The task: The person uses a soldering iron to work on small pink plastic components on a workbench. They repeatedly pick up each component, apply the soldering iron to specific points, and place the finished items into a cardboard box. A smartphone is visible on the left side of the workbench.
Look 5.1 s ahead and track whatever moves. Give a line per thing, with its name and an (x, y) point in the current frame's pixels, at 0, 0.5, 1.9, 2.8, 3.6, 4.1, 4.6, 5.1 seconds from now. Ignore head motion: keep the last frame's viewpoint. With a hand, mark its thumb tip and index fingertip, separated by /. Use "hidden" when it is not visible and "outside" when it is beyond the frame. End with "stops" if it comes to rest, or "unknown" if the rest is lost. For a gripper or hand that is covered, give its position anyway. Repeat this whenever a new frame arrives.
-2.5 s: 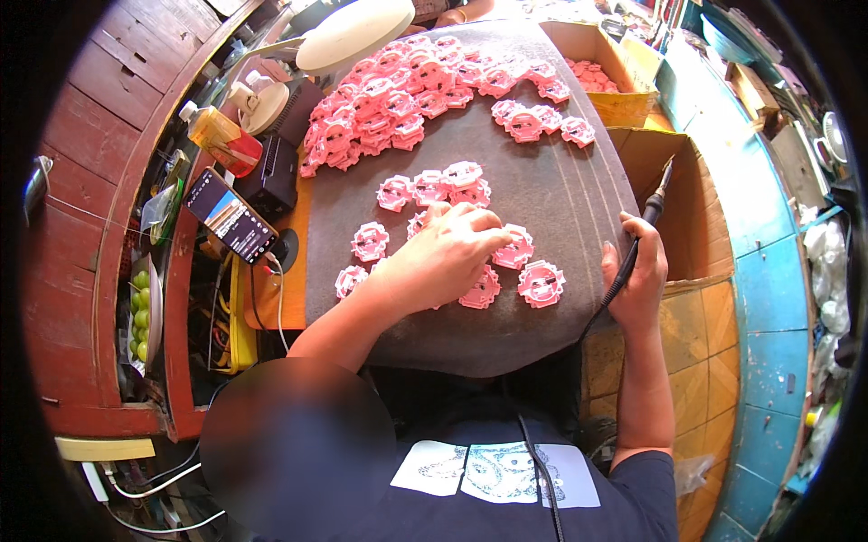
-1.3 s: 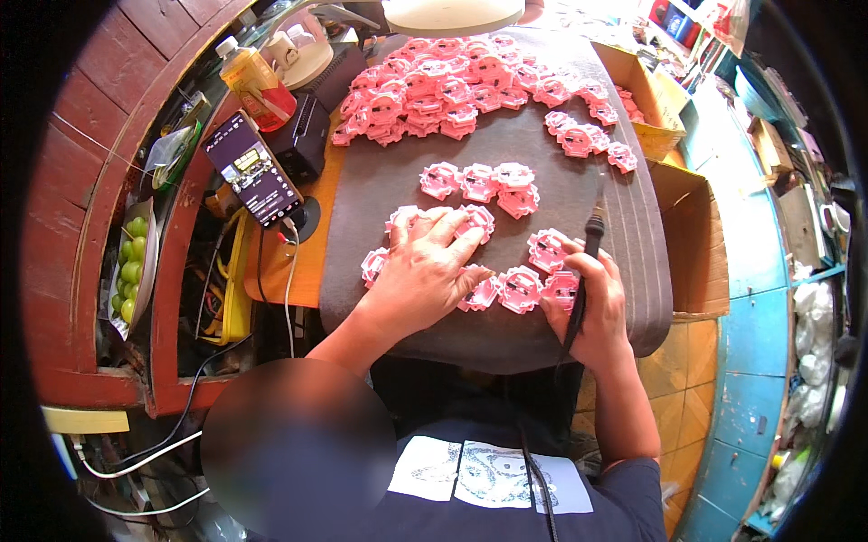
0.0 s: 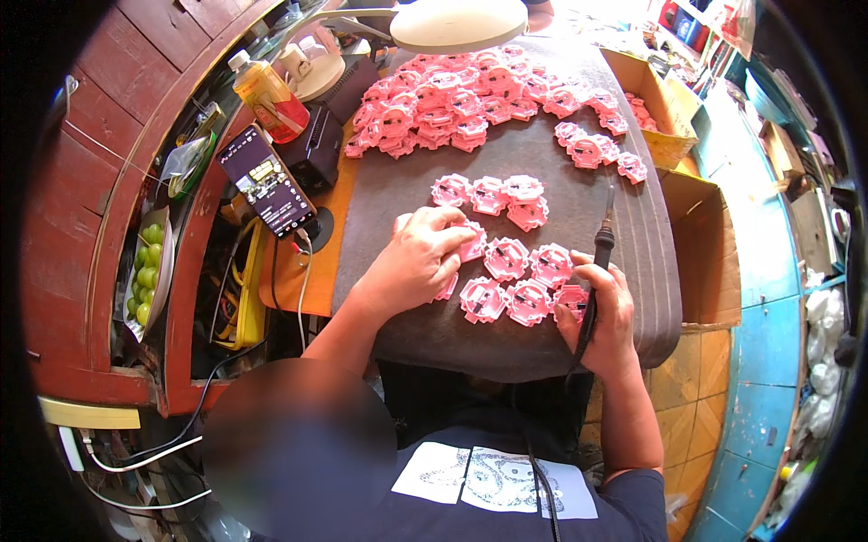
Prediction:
black soldering iron: (604, 244) (602, 246) (606, 247) (550, 144) (552, 142) (566, 163) (552, 172) (592, 180)
pink plastic component: (450, 191) (450, 191) (422, 249) stops
pink plastic component: (488, 195) (488, 195) (488, 195) (459, 197) (440, 208) stops
pink plastic component: (522, 188) (522, 188) (522, 188) (522, 188) (528, 185) (489, 214) stops
left hand: (449, 258)/(473, 234) (414, 277)/(411, 257) (423, 218)/(418, 207) (467, 215)/(468, 190) (515, 228)/(531, 215) (488, 216)/(495, 207) (483, 208)/(490, 201) (503, 193)/(513, 183)
right hand: (560, 305)/(577, 269) (560, 306)/(578, 268) (563, 305)/(582, 270) (535, 207)/(536, 163) (544, 193)/(536, 161) (554, 220)/(553, 187) (540, 228)/(541, 197) (564, 240)/(575, 205)

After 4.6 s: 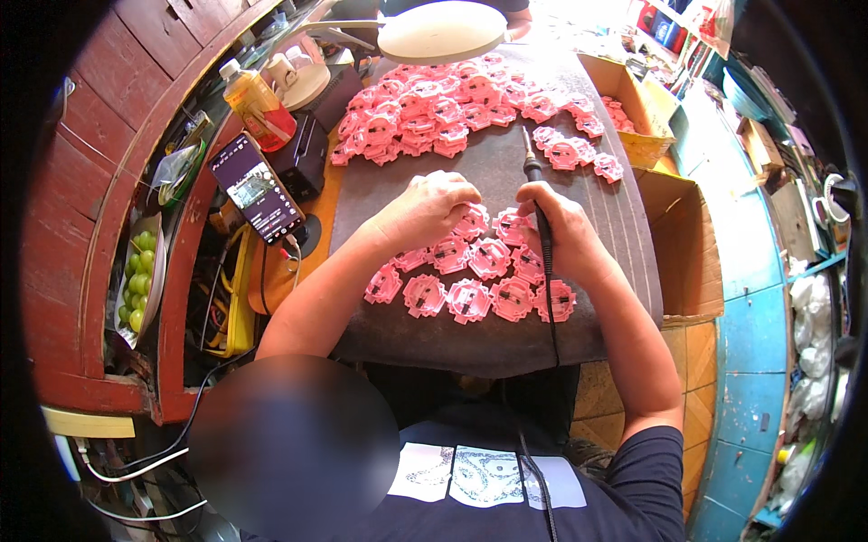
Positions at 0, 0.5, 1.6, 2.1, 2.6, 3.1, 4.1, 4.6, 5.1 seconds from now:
black soldering iron: (533, 173) (571, 179) (663, 235) stops
pink plastic component: (563, 154) (563, 154) (576, 257) (571, 263) stops
pink plastic component: (547, 137) (547, 137) (547, 137) (545, 140) (553, 217) (556, 231) stops
pink plastic component: (582, 149) (582, 149) (582, 149) (582, 149) (582, 149) (582, 149) (384, 196) (394, 219) (391, 222)
pink plastic component: (608, 167) (608, 167) (608, 167) (608, 167) (608, 167) (608, 167) (608, 167) (608, 167) (522, 189)
left hand: (467, 210)/(474, 203) (486, 195)/(496, 186) (558, 280)/(578, 246) (534, 149)/(542, 139) (527, 223)/(542, 224) (531, 231)/(540, 236) (379, 210)/(380, 200) (379, 225)/(391, 219) (601, 178)/(601, 173)
right hand: (522, 228)/(523, 198) (546, 238)/(555, 204) (620, 271)/(642, 248) (621, 270)/(642, 248) (621, 270)/(642, 250) (620, 270)/(641, 249) (632, 273)/(649, 247) (632, 271)/(648, 248) (624, 266)/(641, 245)

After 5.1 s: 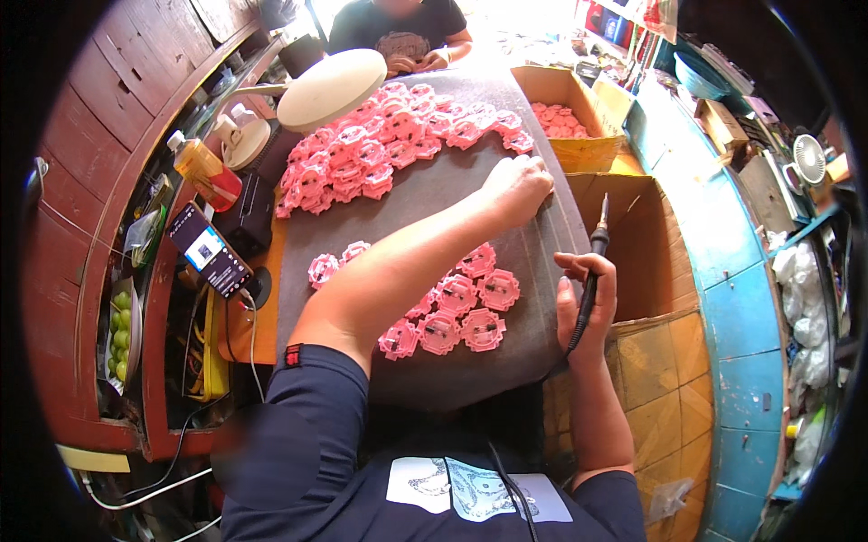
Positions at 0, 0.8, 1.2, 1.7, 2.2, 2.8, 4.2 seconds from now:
black soldering iron: (598, 243) (610, 244) (610, 245) (605, 242) (601, 245) (602, 244) (624, 258)
pink plastic component: (445, 223) (299, 293) (307, 297) hidden hidden (305, 299) (305, 299)
pink plastic component: hidden hidden hidden (386, 175) (428, 209) (521, 255) (514, 251)
pink plastic component: hidden hidden hidden hidden hidden (384, 189) (546, 287)
left hand: (538, 194)/(538, 189) (297, 306)/(296, 295) (304, 314)/(310, 303) (394, 175)/(382, 171) (426, 218)/(430, 212) (499, 260)/(503, 259) (526, 307)/(523, 295)
right hand: (562, 283)/(576, 259) (587, 282)/(599, 256) (586, 283)/(597, 257) (577, 281)/(589, 256) (567, 282)/(582, 261) (566, 282)/(582, 260) (580, 296)/(600, 273)

